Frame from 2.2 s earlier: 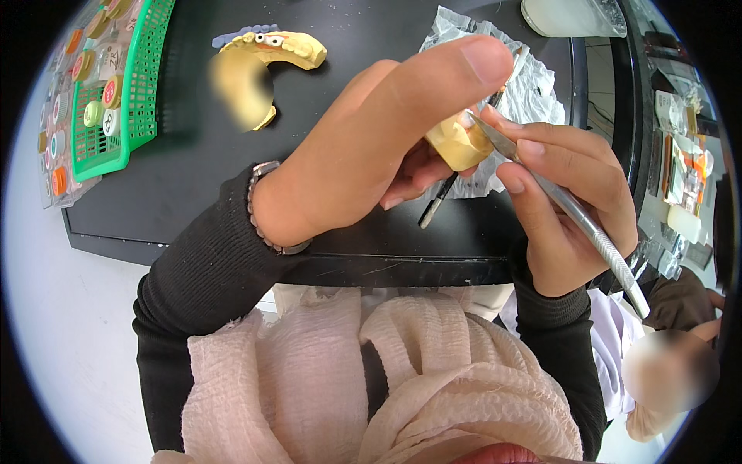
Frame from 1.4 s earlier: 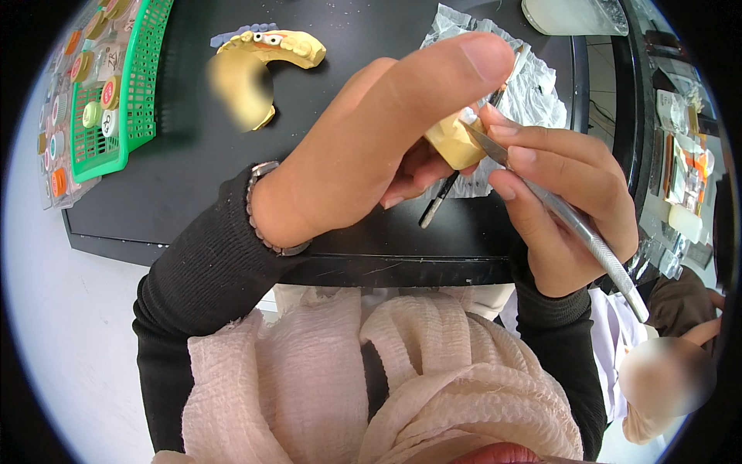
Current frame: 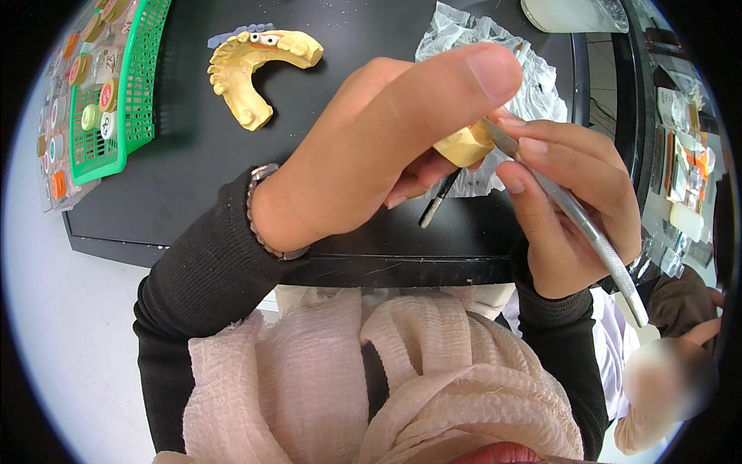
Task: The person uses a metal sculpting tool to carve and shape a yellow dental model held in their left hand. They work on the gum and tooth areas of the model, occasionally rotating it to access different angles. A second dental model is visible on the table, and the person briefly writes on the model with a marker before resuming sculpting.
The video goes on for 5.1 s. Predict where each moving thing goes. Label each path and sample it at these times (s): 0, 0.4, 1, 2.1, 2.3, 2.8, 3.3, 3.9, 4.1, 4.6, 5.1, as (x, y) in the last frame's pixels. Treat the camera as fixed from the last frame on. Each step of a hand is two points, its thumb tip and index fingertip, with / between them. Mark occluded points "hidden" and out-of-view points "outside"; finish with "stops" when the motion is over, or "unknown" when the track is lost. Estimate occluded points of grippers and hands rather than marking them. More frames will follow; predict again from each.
yellow dental model with one white crown: (465, 146) (458, 140) (459, 141) (481, 141) (480, 146) (480, 153) (479, 152) (511, 154) (517, 156) (524, 170) (514, 130)
metal sculpting knife: (577, 215) (576, 215) (575, 218) (637, 193) (603, 220) (588, 219) (587, 219) (629, 192) (646, 194) (652, 200) (653, 209)
left hand: (455, 26)/(485, 136) outside/(486, 130) (448, 9)/(491, 130) outside/(503, 165) outside/(505, 146) (451, 13)/(513, 147) (476, 24)/(506, 149) (533, 68)/(512, 173) (514, 97)/(541, 165) (616, 66)/(533, 190) outside/(561, 153)
right hand: (501, 174)/(530, 152) (505, 178)/(534, 157) (502, 181)/(531, 161) (629, 189)/(616, 144) (544, 214)/(585, 177) (522, 196)/(565, 181) (517, 198)/(560, 184) (604, 175)/(618, 155) (634, 173)/(636, 154) (634, 193)/(648, 159) (641, 196)/(642, 162)

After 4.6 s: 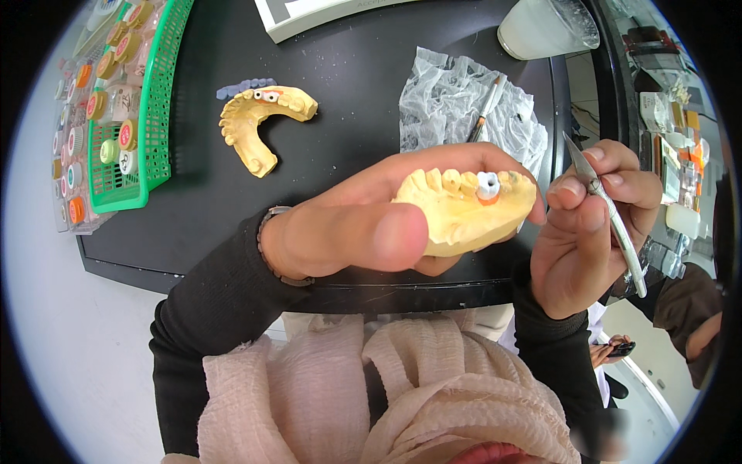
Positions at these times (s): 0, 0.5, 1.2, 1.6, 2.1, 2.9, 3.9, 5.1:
yellow dental model with one white crown: (465, 210) (462, 174) (488, 174) (490, 189) (487, 187) (473, 170) (458, 162) (452, 162)
metal sculpting knife: (613, 216) (618, 223) (589, 246) (584, 265) (573, 269) (606, 225) (582, 243) (602, 228)
left hand: (347, 207)/(503, 219) (375, 76)/(524, 182) (525, 292)/(504, 102) (522, 301)/(504, 125) (527, 293)/(501, 122) (480, 143)/(491, 145) (410, 81)/(486, 174) (410, 75)/(475, 158)
right hand: (592, 212)/(609, 175) (602, 213)/(607, 179) (542, 217)/(574, 194) (534, 218)/(562, 214) (530, 219)/(551, 211) (552, 200)/(578, 181) (507, 203)/(531, 190) (532, 200)/(558, 186)

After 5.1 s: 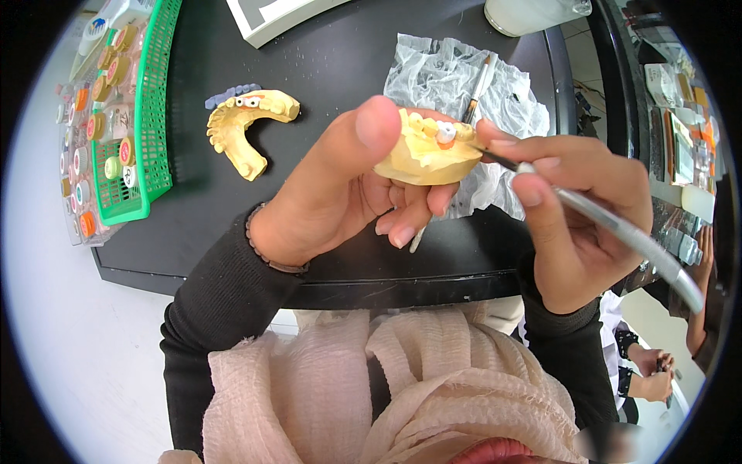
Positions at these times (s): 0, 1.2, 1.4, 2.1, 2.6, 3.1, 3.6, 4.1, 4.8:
yellow dental model with one white crown: (429, 151) (455, 171) (462, 161) (433, 107) (445, 143) (449, 144) (445, 168) (452, 199) (451, 204)
metal sculpting knife: (605, 217) (630, 213) (641, 206) (624, 166) (614, 149) (617, 153) (608, 237) (583, 249) (580, 246)
left hand: (345, 66)/(466, 145) (478, 280)/(488, 104) (464, 258)/(494, 88) (461, 185)/(468, 52) (446, 214)/(508, 98) (449, 237)/(509, 93) (457, 261)/(504, 70) (465, 284)/(493, 95) (466, 285)/(504, 98)
right hand: (522, 186)/(551, 169) (580, 177)/(609, 156) (603, 159)/(627, 143) (572, 95)/(594, 89) (562, 76)/(574, 66) (579, 78)/(593, 68) (539, 189)/(590, 171) (510, 246)/(558, 214) (510, 250)/(557, 216)

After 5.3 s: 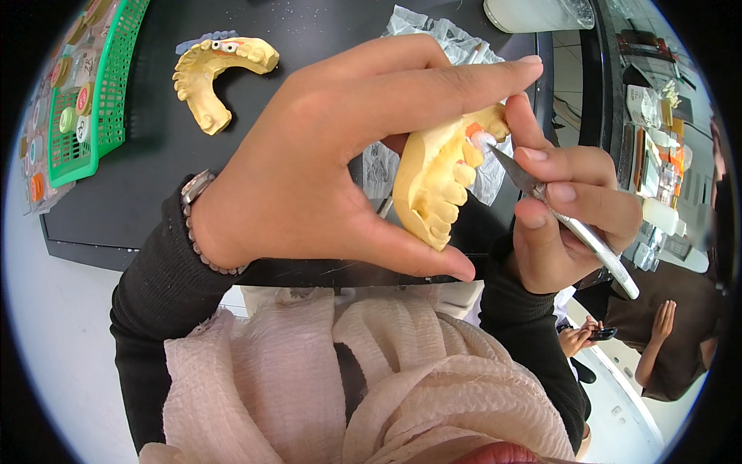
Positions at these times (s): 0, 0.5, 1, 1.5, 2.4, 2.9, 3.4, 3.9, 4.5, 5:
metal sculpting knife: (570, 224) (573, 224) (573, 223) (576, 227) (557, 239) (551, 249) (548, 249) (545, 247) stops
left hand: (445, 268)/(522, 76) (445, 270)/(520, 73) (444, 272)/(520, 70) (442, 254)/(510, 87) (468, 239)/(498, 107) (474, 238)/(487, 109) (481, 244)/(487, 104) (484, 262)/(491, 102) (477, 257)/(477, 96) (475, 263)/(481, 95)
right hand: (504, 223)/(550, 195) (503, 225)/(552, 200) (507, 226)/(552, 201) (522, 226)/(570, 195) (507, 264)/(559, 212) (493, 258)/(552, 215) (487, 251)/(547, 218) (484, 249)/(548, 218) (483, 245)/(546, 219) (485, 239)/(548, 213)

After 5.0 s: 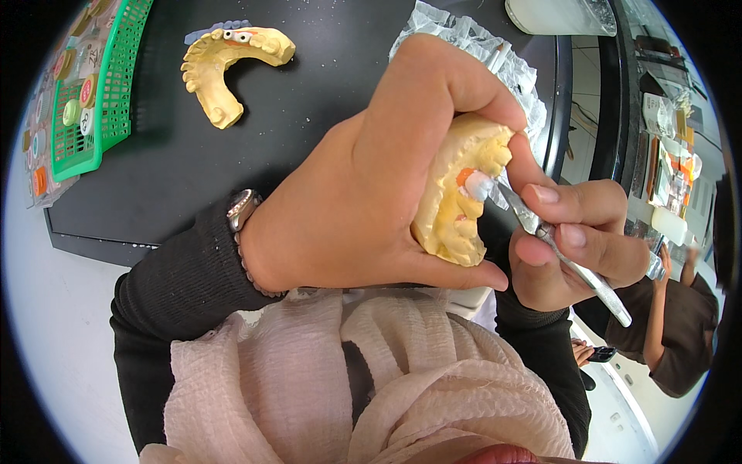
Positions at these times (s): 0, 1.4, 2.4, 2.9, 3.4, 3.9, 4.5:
yellow dental model with one white crown: (459, 188) (457, 188) (441, 179) (441, 167) (443, 175) (450, 178) (449, 182)
metal sculpting knife: (565, 258) (565, 250) (629, 193) (633, 186) (622, 214) (593, 259) (581, 259)
left hand: (490, 269)/(510, 99) (487, 271)/(505, 100) (469, 414)/(500, 110) (467, 401)/(494, 89) (468, 299)/(509, 88) (456, 303)/(511, 95) (454, 307)/(514, 100)
right hand: (506, 250)/(571, 226) (510, 258)/(567, 227) (643, 179)/(609, 150) (636, 171)/(620, 142) (587, 217)/(603, 164) (520, 230)/(568, 206) (516, 221)/(563, 197)

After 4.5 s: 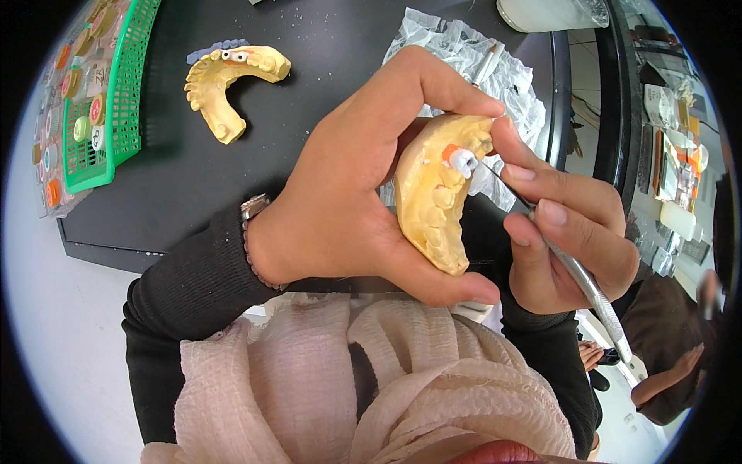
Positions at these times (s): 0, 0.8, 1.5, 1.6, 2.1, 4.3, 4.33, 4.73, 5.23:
yellow dental model with one white crown: (438, 189) (437, 189) (452, 159) (457, 148) (448, 151) (446, 139) (446, 139) (447, 138) hidden
metal sculpting knife: (569, 262) (568, 257) (619, 174) (616, 173) (557, 269) (508, 279) stops
left hand: (450, 310)/(496, 104) (450, 314)/(503, 112) (463, 219)/(465, 97) (455, 197)/(462, 87) (462, 180)/(463, 64) (481, 176)/(454, 53) stops
right hand: (504, 225)/(547, 200) (497, 227)/(538, 201) (608, 158)/(599, 127) (601, 153)/(596, 125) (487, 248)/(538, 217) (470, 231)/(486, 208) (470, 231)/(486, 208) (469, 233)/(486, 208) (469, 227)/(486, 204)

